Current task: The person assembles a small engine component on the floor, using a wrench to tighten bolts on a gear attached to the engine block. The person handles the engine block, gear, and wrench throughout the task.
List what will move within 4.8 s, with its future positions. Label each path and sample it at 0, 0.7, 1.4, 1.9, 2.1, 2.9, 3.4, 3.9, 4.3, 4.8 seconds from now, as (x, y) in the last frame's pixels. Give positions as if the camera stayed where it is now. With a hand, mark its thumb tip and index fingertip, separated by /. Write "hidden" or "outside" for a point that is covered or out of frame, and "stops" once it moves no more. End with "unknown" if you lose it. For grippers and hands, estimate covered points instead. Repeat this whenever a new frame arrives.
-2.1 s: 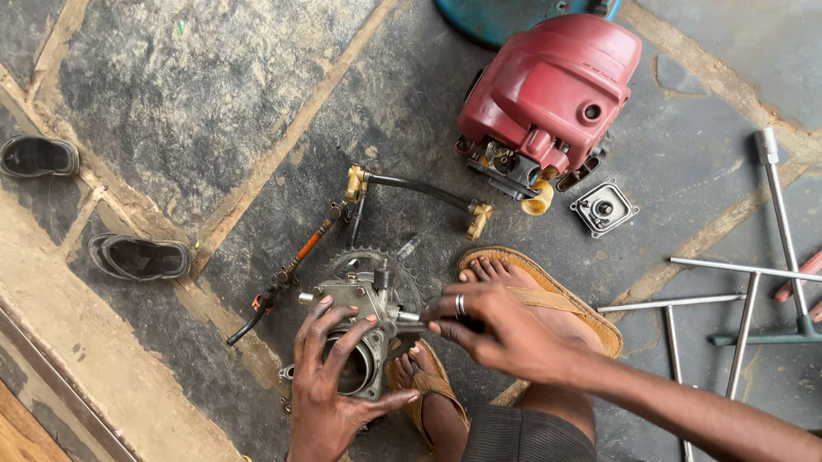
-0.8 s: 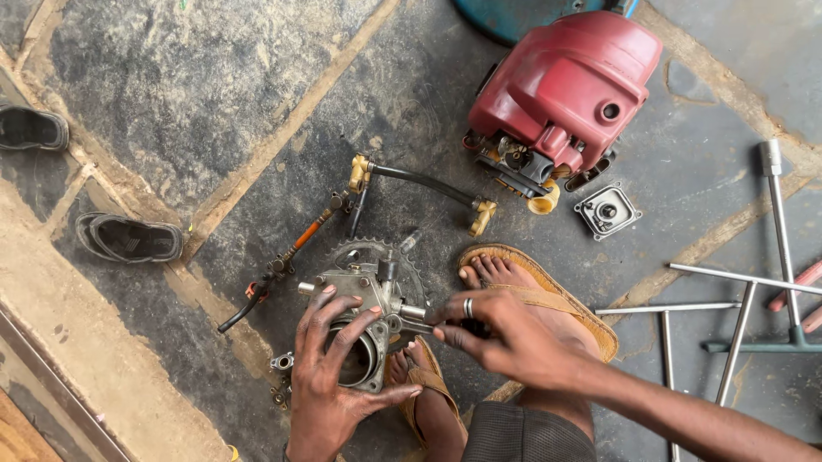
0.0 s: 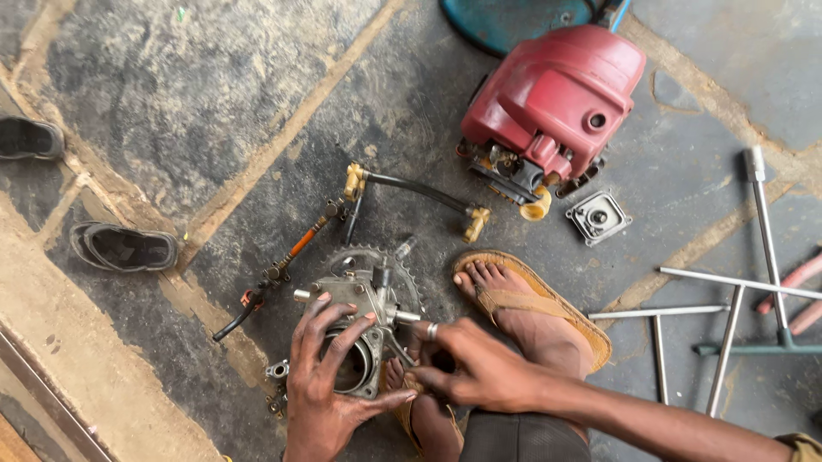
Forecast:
small steel wrench: (407, 361) (409, 315) (404, 341) (408, 330) (406, 327) (397, 340) (418, 321) (398, 308) (394, 313) (395, 338)
left hand: (412, 397)/(371, 318) (412, 396)/(372, 317) (407, 388)/(368, 316) (405, 385)/(368, 316) (402, 382)/(368, 317) (388, 347)/(371, 305) (386, 346)/(367, 307) (386, 344)/(368, 305) (383, 341)/(366, 303) (378, 339)/(361, 308)
right hand: (414, 376)/(414, 362) (419, 314)/(414, 306) (407, 350)/(413, 345) (418, 333)/(418, 326) (418, 333)/(419, 331) (406, 350)/(398, 328) (423, 331)/(410, 316) (408, 312)/(395, 302) (404, 320)/(401, 297) (403, 353)/(396, 310)

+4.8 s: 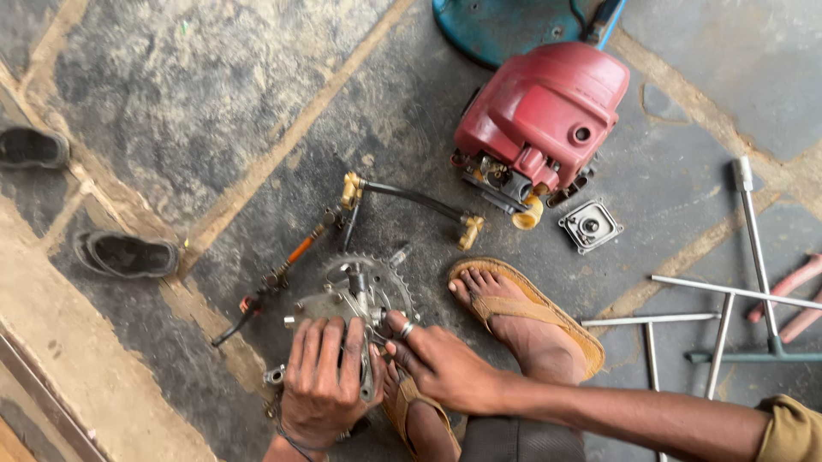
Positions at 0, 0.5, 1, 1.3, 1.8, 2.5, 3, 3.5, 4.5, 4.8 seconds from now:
grey metal engine block: (337, 327) (338, 325) (338, 325) (335, 326) (333, 325) (328, 330) (321, 352) (319, 349) (330, 328) (330, 321)
small steel wrench: (387, 341) (394, 318) (380, 309) (377, 313) (380, 324) (384, 335) (420, 326) (410, 341) (389, 371) (387, 365)
left hand: (368, 342)/(351, 311) (371, 339)/(355, 310) (370, 337)/(356, 310) (369, 338)/(353, 309) (365, 339)/(350, 310) (362, 336)/(343, 309) (386, 373)/(344, 312) (357, 371)/(357, 310) (385, 350)/(361, 287) (381, 340)/(365, 283)
right hand: (394, 356)/(388, 314) (396, 329)/(392, 320) (382, 312)/(375, 309) (397, 316)/(379, 304) (388, 327)/(383, 312) (393, 352)/(388, 316) (416, 340)/(408, 323) (461, 390)/(473, 374) (379, 377)/(383, 373) (390, 376)/(393, 364)

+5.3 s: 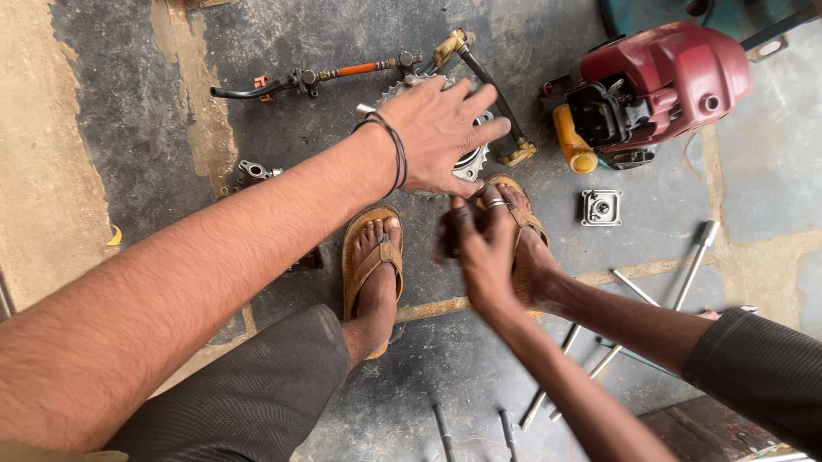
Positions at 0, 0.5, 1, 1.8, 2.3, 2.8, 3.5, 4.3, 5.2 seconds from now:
grey metal engine block: (433, 131) (421, 127) (424, 126) (420, 123) (423, 123) (420, 122) (424, 124) (416, 129) (418, 127)
small steel wrench: (461, 199) (462, 199) hidden hidden (446, 193) (483, 196) (485, 188) (488, 178) (471, 181)
left hand: (476, 198)/(493, 116) (499, 165)/(490, 112) (498, 172)/(488, 116) (496, 179)/(491, 113) (489, 183)/(480, 115) (496, 169)/(477, 115) (492, 176)/(465, 111) (489, 183)/(472, 111) (480, 176)/(469, 110)
right hand: (456, 198)/(455, 197) (466, 218)/(459, 204) (480, 179)/(476, 182) (491, 172)/(485, 165) (458, 197)/(458, 196) (481, 189)/(477, 189) (463, 186)/(466, 175) (482, 178)/(483, 180) (478, 175)/(481, 170)

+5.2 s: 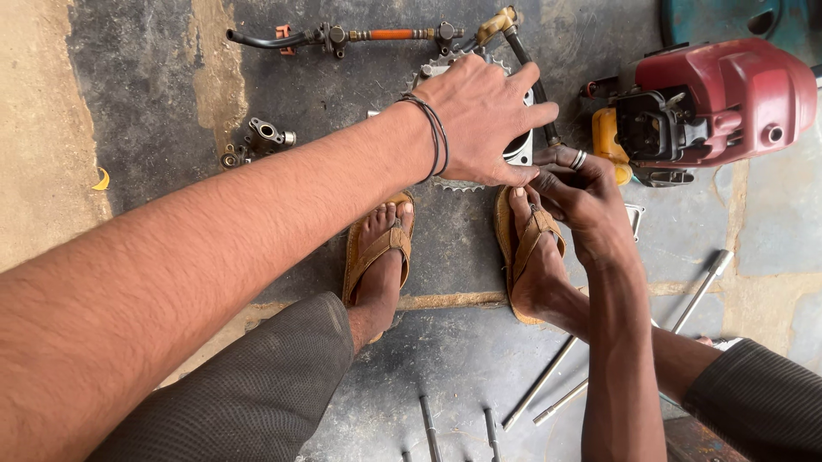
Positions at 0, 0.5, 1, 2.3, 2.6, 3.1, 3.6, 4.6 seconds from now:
grey metal engine block: (473, 118) (476, 118) (469, 127) (465, 142) (469, 157) (446, 167) (460, 167) (462, 163)
small steel wrench: (520, 185) (510, 186) hidden hidden hidden (485, 206) (471, 209) (492, 214)
left hand: (532, 182)/(530, 110) (532, 173)/(527, 109) (541, 181)/(527, 109) (489, 191)/(518, 161) (483, 194)/(508, 160) (464, 207)/(498, 166) (477, 215)/(502, 172) (483, 212)/(510, 166)
right hand: (527, 180)/(528, 175) (514, 185)/(507, 182) (534, 183)/(530, 179) (522, 177)/(527, 186) (511, 193)/(510, 206) (490, 203)/(481, 218) (477, 217)/(470, 218) (498, 218)/(493, 219)

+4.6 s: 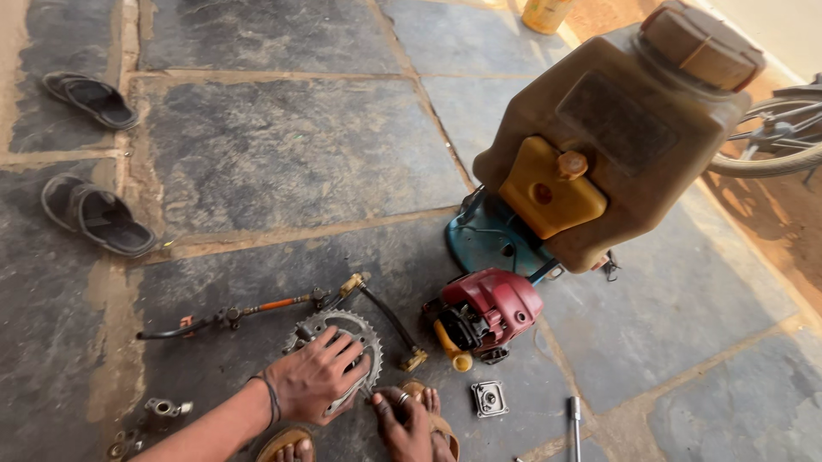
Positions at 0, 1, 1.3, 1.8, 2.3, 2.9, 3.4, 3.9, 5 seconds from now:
grey metal engine block: (324, 370) (320, 354) (319, 352) (319, 352) (316, 350) (317, 348) stops
small steel wrench: (371, 397) hidden hidden hidden hidden hidden (375, 341) (375, 342) (367, 355)
left hand: (349, 402)/(360, 359) (337, 387)/(364, 345) (335, 385)/(362, 344) (340, 382)/(361, 340) (339, 378)/(361, 339) (335, 366)/(361, 336) (335, 367)/(365, 336) (344, 353)/(363, 334) (351, 367)/(366, 330)
right hand: (375, 399)/(375, 401) (375, 346)/(377, 345) (370, 351)/(369, 349) (374, 346)/(376, 345) (371, 332)/(368, 333) (371, 334)/(365, 332) (368, 349)/(372, 348) (370, 343)/(383, 343) (371, 357)/(375, 362)

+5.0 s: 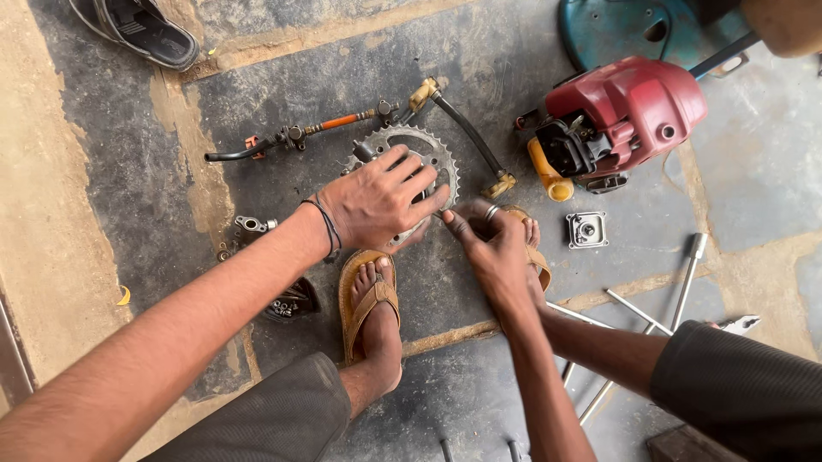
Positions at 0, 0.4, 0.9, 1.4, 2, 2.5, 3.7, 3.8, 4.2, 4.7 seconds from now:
small steel wrench: (443, 216) (474, 237) (446, 227) (410, 251) (440, 232) (408, 248) hidden hidden (439, 233) hidden
left hand: (423, 230)/(443, 186) (438, 213)/(430, 189) (444, 202)/(438, 181) (436, 198)/(430, 168) (434, 195)/(429, 164) (430, 188)/(428, 165) (430, 233)/(427, 164) (429, 234)/(432, 163) (439, 224)/(428, 169) (436, 218)/(441, 157)
right hand: (447, 219)/(452, 225) (478, 239)/(477, 240) (441, 229)/(444, 228) (412, 248)/(408, 254) (443, 236)/(442, 237) (409, 249)/(406, 254) (419, 229)/(413, 232) (412, 240)/(404, 241) (445, 236)/(442, 222) (457, 214)/(471, 209)

